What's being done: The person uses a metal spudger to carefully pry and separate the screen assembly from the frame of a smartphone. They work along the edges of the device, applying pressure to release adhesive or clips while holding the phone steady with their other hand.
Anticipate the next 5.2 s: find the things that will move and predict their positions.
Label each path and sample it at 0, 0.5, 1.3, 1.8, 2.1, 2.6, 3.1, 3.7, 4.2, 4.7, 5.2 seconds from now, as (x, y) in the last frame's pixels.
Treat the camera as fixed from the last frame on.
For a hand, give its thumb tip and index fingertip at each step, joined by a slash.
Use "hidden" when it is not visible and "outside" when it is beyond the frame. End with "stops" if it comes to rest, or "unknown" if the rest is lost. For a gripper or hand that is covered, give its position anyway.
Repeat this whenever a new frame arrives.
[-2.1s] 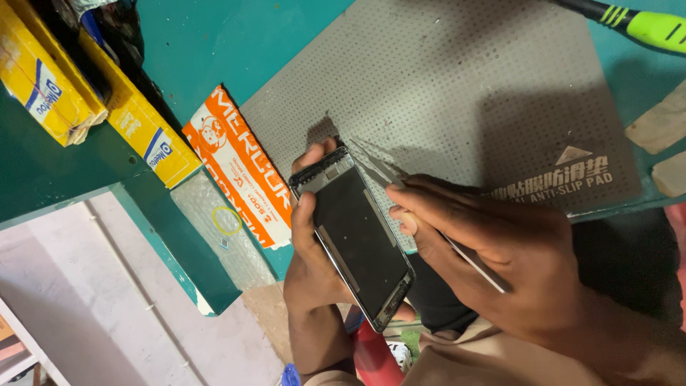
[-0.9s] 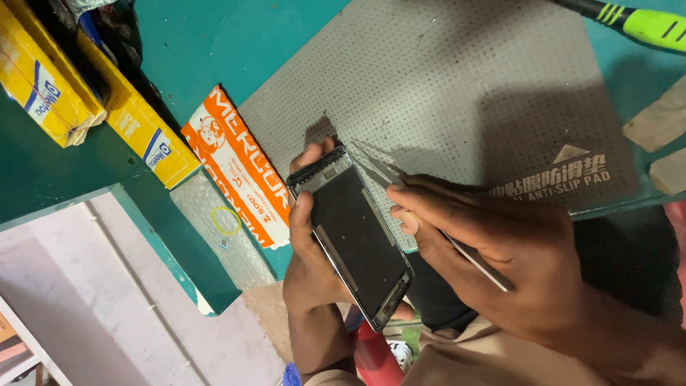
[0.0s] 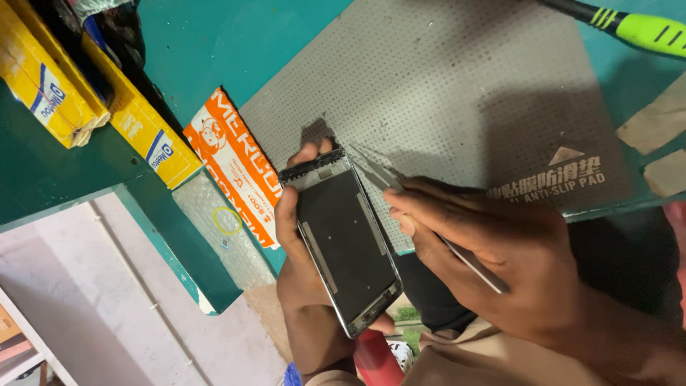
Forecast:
black smartphone frame: (342, 240) (343, 238) (348, 230) (348, 230) (346, 232) (347, 227) (347, 226) (326, 214) stops
metal tweezers: (428, 222) (429, 224) (435, 235) (450, 267) (432, 245) (482, 308) (499, 324) (481, 299) (493, 302) (478, 287) (478, 287)
left hand: (370, 244)/(290, 190) (394, 320)/(289, 196) (400, 308)/(302, 191) (403, 300)/(302, 191) (400, 313)/(298, 197) (403, 310)/(302, 192) (404, 307)/(301, 190) (408, 284)/(276, 179) (409, 277)/(277, 171) (403, 281)/(271, 171) (400, 280)/(274, 176)
right hand: (413, 235)/(400, 192) (414, 234)/(402, 191) (427, 250)/(410, 206) (430, 283)/(426, 257) (421, 260)/(413, 219) (484, 331)/(459, 282) (507, 353)/(474, 302) (468, 311)/(452, 265) (472, 316)/(460, 276) (466, 301)/(449, 265) (468, 301)/(453, 264)

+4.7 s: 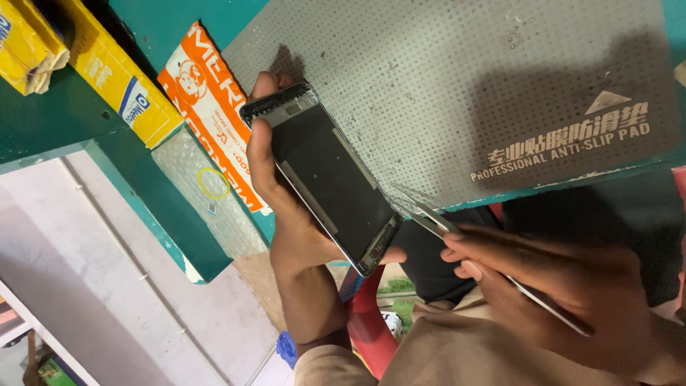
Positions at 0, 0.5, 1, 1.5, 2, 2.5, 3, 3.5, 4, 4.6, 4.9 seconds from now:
black smartphone frame: (322, 177) (319, 175) (316, 175) (312, 178) (315, 194) (323, 198) (317, 199) (317, 200) (249, 247) (210, 327) (203, 376)
metal tweezers: (489, 261) (488, 260) (469, 247) (436, 235) (399, 214) (379, 196) (383, 187) (380, 184) (388, 241) hidden hidden
green and black toothbrush: outside outside outside outside outside outside outside outside outside hidden (461, 223)
left hand: (406, 255)/(256, 126) (402, 253)/(260, 133) (393, 212)/(256, 138) (401, 252)/(253, 137) (405, 263)/(246, 148) (403, 274)/(249, 154) (401, 273)/(244, 160) (401, 281)/(238, 150) (343, 327)/(149, 185) outside/(109, 148) outside/(114, 163)
right hand: (475, 275)/(458, 237) (475, 275)/(461, 236) (460, 259)/(450, 228) (430, 254)/(419, 212) (384, 230)/(371, 182) (368, 185)/(343, 141) (371, 187)/(352, 144) (369, 186)/(346, 137) (460, 109)/(360, 51) outside (419, 201)/(332, 242)

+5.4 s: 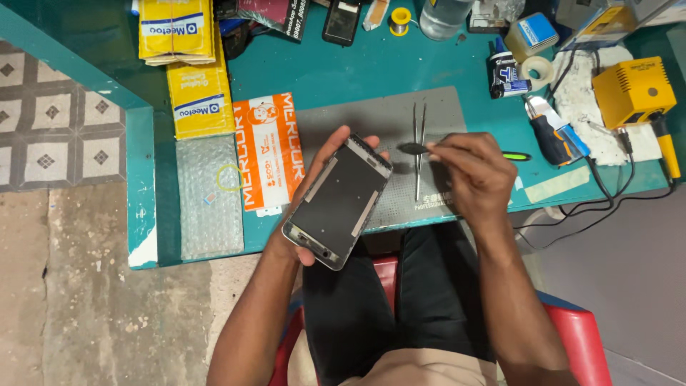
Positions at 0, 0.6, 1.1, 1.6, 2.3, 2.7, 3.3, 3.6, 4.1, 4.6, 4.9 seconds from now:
black smartphone frame: (339, 202) (336, 200) (347, 188) (348, 183) (394, 139) (363, 172) (365, 249) (338, 266) (317, 264) (318, 258) (298, 270)
metal tweezers: (418, 152) (418, 152) (418, 152) (418, 152) (418, 152) (418, 152) (475, 220) (520, 264) (440, 234) (421, 214) (409, 216)
green and black toothbrush: (464, 152) (453, 172) (519, 141) (548, 169) (548, 169) (548, 169) hidden hidden hidden hidden hidden
left hand: (313, 267)/(346, 126) (307, 272)/(343, 120) (320, 248)/(354, 115) (309, 212)/(362, 127) (422, 194)/(359, 104) (397, 212)/(360, 135) (383, 286)/(364, 251) (314, 280)/(345, 238) (288, 277)/(318, 238) (285, 272)/(313, 235) (261, 288)/(300, 255)
right hand: (435, 157)/(432, 145) (436, 178)/(419, 169) (477, 137)/(476, 120) (384, 192)/(383, 181) (405, 183)/(413, 171) (394, 216)/(399, 196) (491, 235)/(474, 212) (486, 282)/(508, 255) (390, 283)/(426, 248) (377, 271)/(398, 246) (362, 279)/(385, 251)

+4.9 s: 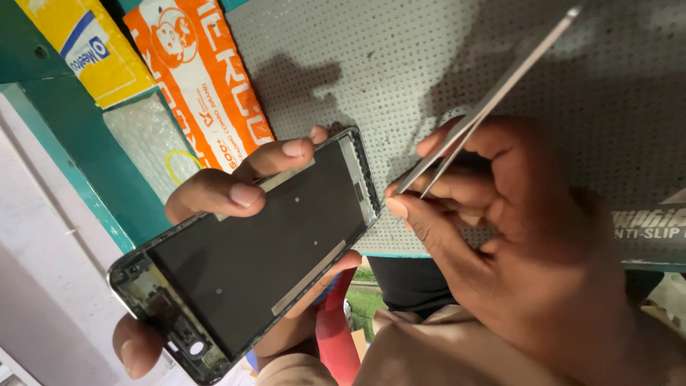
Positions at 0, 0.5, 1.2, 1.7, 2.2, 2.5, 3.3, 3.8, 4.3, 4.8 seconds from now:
metal tweezers: (479, 115) (480, 111) (480, 111) (493, 118) (495, 120) (491, 116) (489, 128) (491, 138) (485, 134) (487, 144)
left hand: (145, 349)/(262, 205) (155, 339)/(265, 227) (140, 352)/(253, 225) (132, 357)/(252, 225) (151, 340)/(258, 233) (152, 329)/(261, 240) (135, 342)/(261, 226) (121, 312)/(261, 207) (138, 344)/(254, 204) (134, 331)/(270, 239)
right hand: (400, 213)/(446, 152) (402, 216)/(448, 152) (399, 218)/(447, 154) (404, 221)/(450, 160) (407, 223)/(451, 155) (404, 212)/(439, 165) (405, 216)/(449, 162) (409, 219)/(453, 166) (401, 217)/(447, 164) (408, 216)/(452, 168)

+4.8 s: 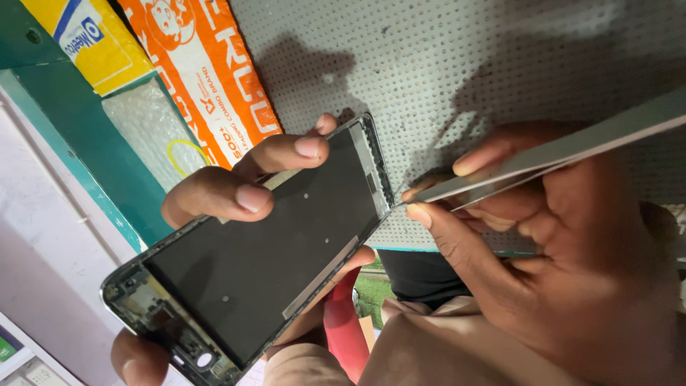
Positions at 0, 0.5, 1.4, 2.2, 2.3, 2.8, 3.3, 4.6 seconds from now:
black smartphone frame: (251, 249) (248, 251) (251, 257) (261, 240) (267, 240) (274, 230) (277, 238) (275, 230)
metal tweezers: (557, 150) (550, 147) (596, 215) (617, 149) (602, 145) (528, 114) (528, 114) (539, 103)
left hand: (130, 348)/(276, 239) (122, 362)/(257, 198) (150, 364)/(256, 226) (315, 277)/(269, 192) (289, 294)/(256, 202) (367, 237)/(265, 198) (346, 276)/(272, 217) (361, 262)/(274, 201)
right hand: (428, 211)/(482, 159) (425, 215)/(477, 160) (451, 231)/(506, 175) (475, 210)/(539, 145) (457, 212)/(528, 151) (415, 205)/(471, 137) (417, 190)/(467, 134) (415, 194)/(477, 129)

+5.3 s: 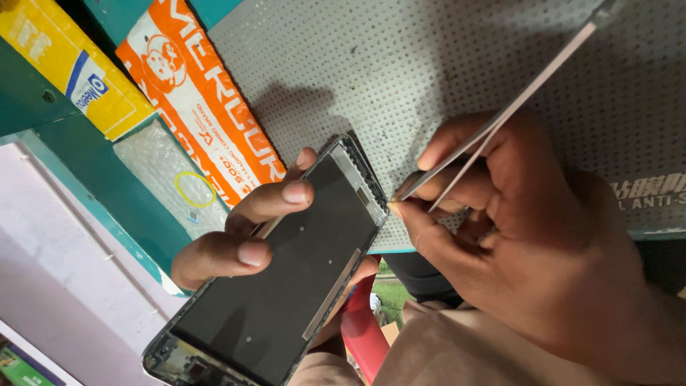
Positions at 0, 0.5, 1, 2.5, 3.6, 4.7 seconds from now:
metal tweezers: (498, 120) (502, 121) (488, 126) (484, 123) (505, 125) (506, 126)
left hand: (334, 305)/(259, 256) (315, 303)/(257, 255) (372, 253)/(255, 245) (368, 256)/(249, 235) (345, 247)/(251, 237) (338, 267)/(245, 234)

